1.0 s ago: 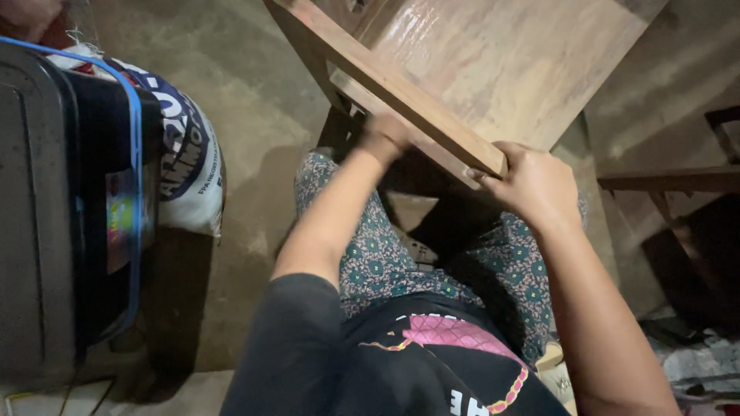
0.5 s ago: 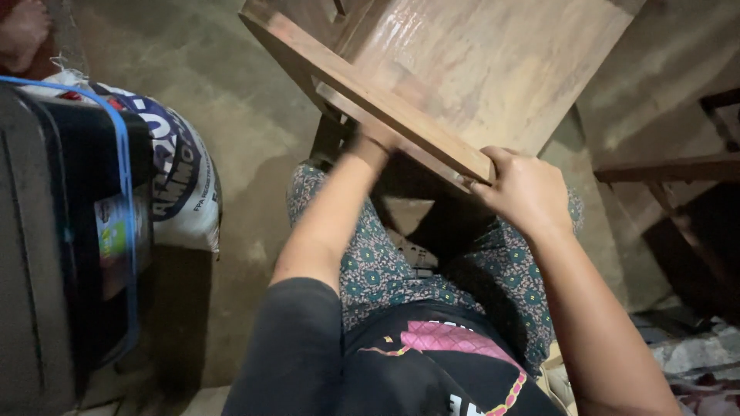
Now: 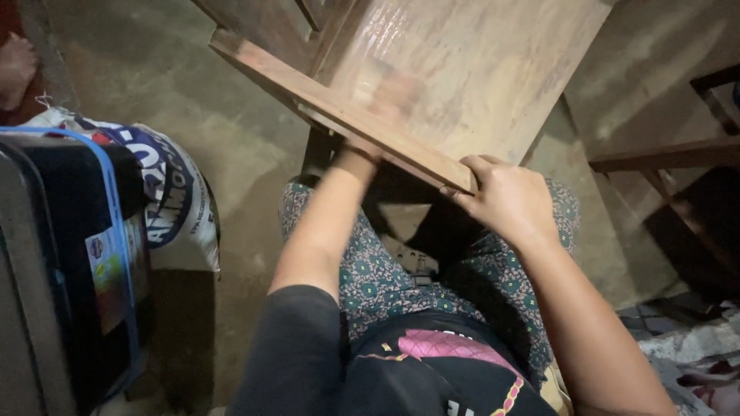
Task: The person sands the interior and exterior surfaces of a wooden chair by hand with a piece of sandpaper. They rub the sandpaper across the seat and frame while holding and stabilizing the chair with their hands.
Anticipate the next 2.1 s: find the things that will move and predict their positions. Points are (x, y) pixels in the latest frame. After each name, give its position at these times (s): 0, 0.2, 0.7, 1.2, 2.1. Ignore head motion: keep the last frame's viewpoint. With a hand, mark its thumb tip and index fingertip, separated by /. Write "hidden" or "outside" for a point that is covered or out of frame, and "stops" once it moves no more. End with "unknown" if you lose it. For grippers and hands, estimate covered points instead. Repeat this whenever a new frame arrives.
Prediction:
piece of sandpaper: (369, 83) (353, 79) (357, 76) (346, 78) (310, 107)
left hand: (390, 94)/(380, 76) (390, 89)/(399, 62) (396, 81)/(399, 58) (371, 87)/(376, 75) (356, 138)/(355, 136)

